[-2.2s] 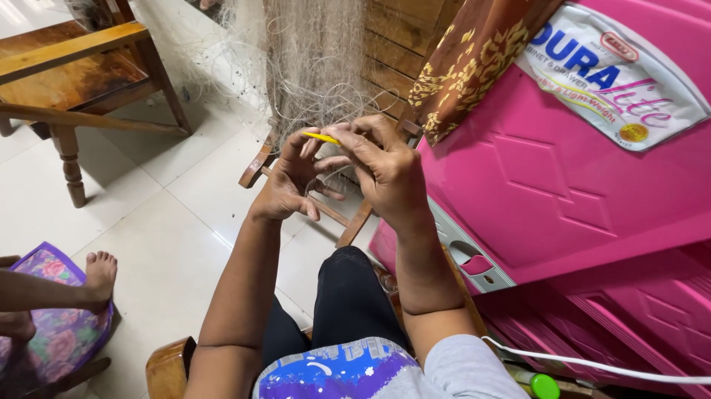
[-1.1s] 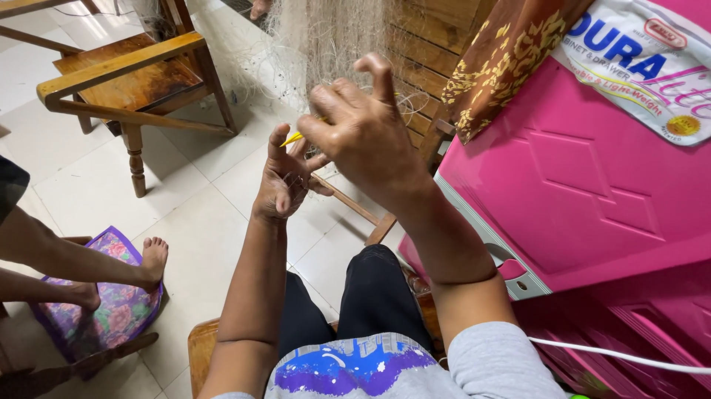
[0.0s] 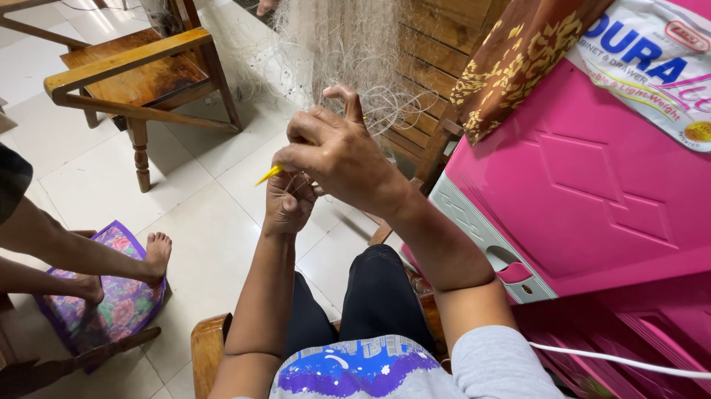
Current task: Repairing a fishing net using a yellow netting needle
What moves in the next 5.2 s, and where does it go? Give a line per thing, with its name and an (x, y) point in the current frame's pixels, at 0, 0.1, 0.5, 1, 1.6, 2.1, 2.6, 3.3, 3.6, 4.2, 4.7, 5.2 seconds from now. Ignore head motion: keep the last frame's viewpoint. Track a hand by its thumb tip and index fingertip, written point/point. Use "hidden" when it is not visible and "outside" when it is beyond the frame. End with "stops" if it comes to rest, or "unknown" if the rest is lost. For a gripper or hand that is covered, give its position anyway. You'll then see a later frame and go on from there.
yellow netting needle: (298, 157) (283, 159) (218, 324) (210, 319) (316, 165) (303, 164) (292, 167) (363, 193) (405, 209) (280, 240) (291, 253) (300, 259)
translucent nylon fishing net: (341, 69) (341, 73) (356, 75) (359, 72) (337, 65) (353, 71) (346, 71) (352, 74) (352, 75) (362, 79) (370, 82) (370, 80)
left hand: (290, 205)/(298, 151) (291, 207)/(294, 153) (294, 203)/(281, 163) (302, 197)/(295, 163) (254, 175)/(263, 176) (252, 177)/(258, 181) (249, 171)/(253, 176) (266, 169)/(270, 171) (276, 169)/(280, 171) (262, 165)/(256, 151) (250, 167)/(249, 159) (249, 165)/(252, 163)
right hand: (287, 148)/(284, 159) (275, 155)/(272, 164) (209, 342)/(183, 350) (192, 364)/(166, 384) (311, 169)/(303, 162) (296, 161)/(291, 159) (287, 164)/(283, 158) (353, 191)/(356, 192) (406, 229)/(415, 234) (268, 241)/(249, 210) (265, 257)/(242, 230) (271, 265)/(245, 236)

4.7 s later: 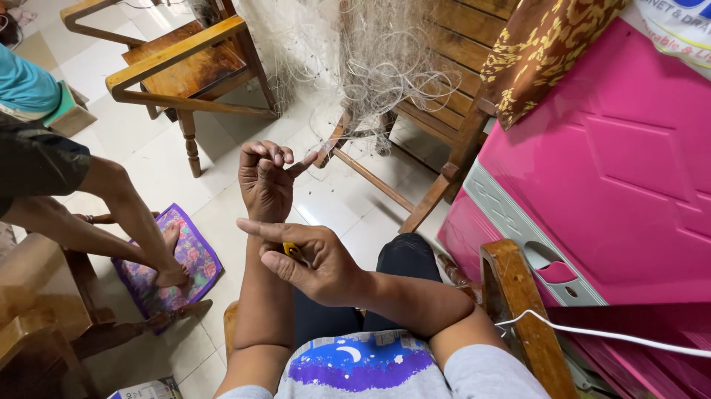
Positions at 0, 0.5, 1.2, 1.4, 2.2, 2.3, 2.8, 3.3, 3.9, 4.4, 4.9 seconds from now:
yellow netting needle: (293, 249) (298, 257) (301, 256) (302, 255) (368, 211) (368, 210) (365, 207) (361, 214) (339, 191) (348, 221) (302, 248)
translucent nylon fishing net: (386, 62) (386, 59) (370, 41) (365, 43) (357, 43) (355, 42) (356, 44) (356, 45) (363, 42) (363, 48) (371, 47)
left hand: (263, 159)/(263, 151) (262, 156)/(266, 154) (287, 147)/(299, 122) (285, 146)/(299, 124) (257, 145)/(242, 146) (257, 146)/(239, 145) (241, 159)/(231, 147) (256, 149)/(237, 147) (266, 138)/(238, 153) (280, 156)/(247, 157) (276, 155)/(250, 157)
right hand: (267, 254)/(244, 227) (268, 263)/(243, 234) (273, 268)/(247, 240) (276, 267)/(249, 241) (375, 189)/(342, 160) (376, 187)/(342, 159) (373, 184)/(342, 154) (368, 191)/(335, 163) (335, 182)/(297, 148) (346, 208)/(306, 182) (275, 266)/(245, 233)

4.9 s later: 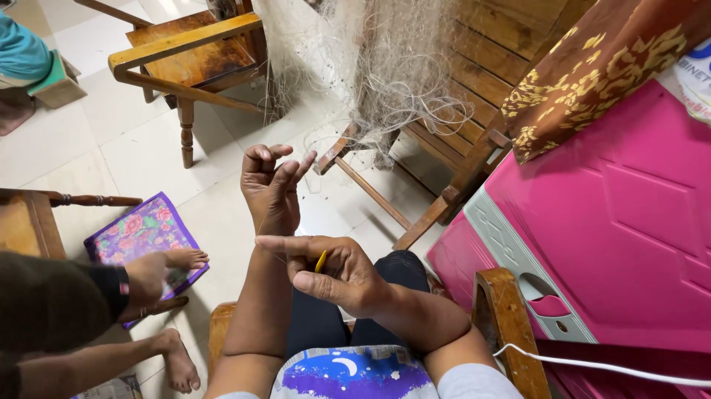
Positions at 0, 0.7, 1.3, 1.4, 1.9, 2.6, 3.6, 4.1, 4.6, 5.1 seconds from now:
yellow netting needle: (322, 262) (351, 141) (344, 139) (343, 138) (342, 138) (340, 135) (297, 166) (371, 166) (422, 192) (402, 223)
left hand: (294, 161)/(267, 161) (286, 143)/(271, 154) (291, 145)/(276, 156) (291, 145)/(277, 156) (289, 147)/(277, 157) (290, 149)/(279, 156) (289, 141)/(279, 155) (276, 135)/(262, 150) (258, 138)/(249, 149) (248, 143)/(242, 148)
right hand: (294, 278)/(264, 240) (332, 140)/(306, 103) (318, 125)/(312, 100) (317, 125)/(312, 101) (310, 124)/(308, 100) (305, 126)/(306, 99) (301, 190)/(297, 186) (356, 171)/(352, 148) (379, 185)/(367, 175) (350, 227)/(346, 224)

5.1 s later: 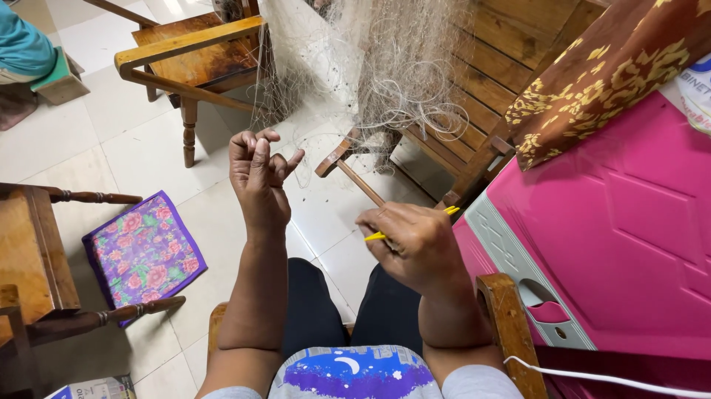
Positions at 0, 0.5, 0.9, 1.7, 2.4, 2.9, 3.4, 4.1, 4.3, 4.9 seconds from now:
yellow netting needle: (412, 224) (364, 254) (356, 254) (388, 216) (400, 209) (399, 204) (404, 200) (398, 197) (395, 194) (294, 107)
translucent nylon fishing net: (407, 67) (405, 69) (404, 66) (397, 70) (394, 71) (391, 74) (389, 68) (388, 66) (388, 61) (340, 54)
left hand: (260, 142)/(254, 147) (269, 146)/(259, 150) (294, 170)/(266, 150) (308, 166)/(289, 137) (272, 153)/(272, 159) (260, 153)/(259, 160) (248, 160)/(257, 171) (215, 178)/(218, 143) (203, 183)/(206, 145) (216, 184)/(220, 163)
right hand: (360, 227)/(357, 224) (314, 267)/(313, 263) (310, 264)/(307, 265) (361, 214)/(343, 183) (373, 205)/(358, 175) (372, 199)/(357, 169) (377, 195)/(361, 161) (370, 193)/(352, 160) (366, 191)/(349, 156) (274, 111)/(215, 87)

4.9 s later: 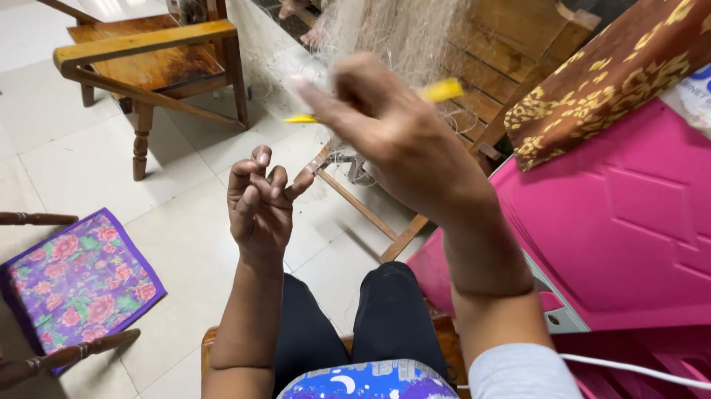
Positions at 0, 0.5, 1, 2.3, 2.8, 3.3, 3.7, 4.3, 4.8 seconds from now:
yellow netting needle: (375, 104) (276, 93) (264, 118) hidden hidden (254, 60) (343, 140) (330, 139) (286, 143)
translucent nylon fishing net: (394, 55) (388, 77) (378, 83) (403, 95) (425, 91) (441, 99) (391, 84) (386, 85) (381, 91)
left hand: (254, 190)/(256, 167) (244, 174)/(253, 153) (234, 178)/(238, 153) (264, 161)/(246, 159) (275, 140)/(250, 155) (266, 140)/(238, 153) (280, 140)/(256, 154) (281, 142)/(258, 148) (287, 139)/(264, 148)
right hand: (345, 109)/(300, 80) (265, 133)/(271, 142) (255, 145)/(250, 158) (286, 125)/(269, 105) (285, 49)/(219, 47) (282, 75)/(265, 59) (306, 140)/(303, 137) (300, 141)/(297, 139) (273, 158)/(264, 152)

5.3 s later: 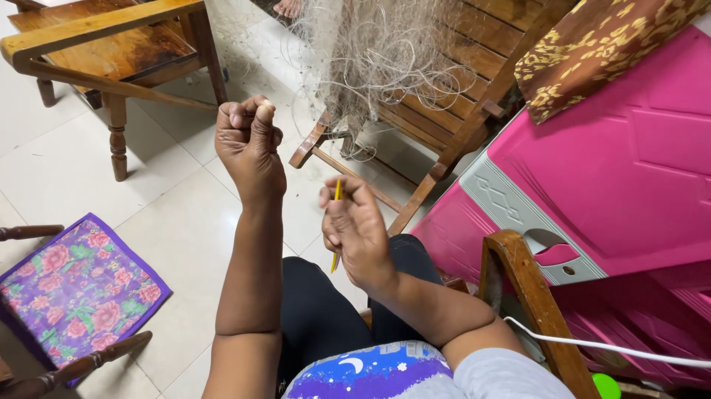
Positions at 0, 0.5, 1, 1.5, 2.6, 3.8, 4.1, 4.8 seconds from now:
yellow netting needle: (337, 225) (396, 214) (412, 200) (363, 196) (338, 150) (458, 153) (530, 149) (378, 123)
left hand: (267, 103)/(240, 121) (285, 120)/(257, 126) (315, 129)/(270, 125) (319, 137)/(281, 134) (271, 119)/(296, 142) (318, 132)/(295, 140) (307, 120)/(272, 135) (287, 116)/(275, 149)
right hand: (335, 203)/(328, 185) (357, 195)/(346, 189) (375, 182)/(370, 177) (340, 189)/(325, 181) (341, 142)/(347, 141) (473, 165)/(444, 158) (587, 174)/(591, 161) (346, 120)/(336, 99)

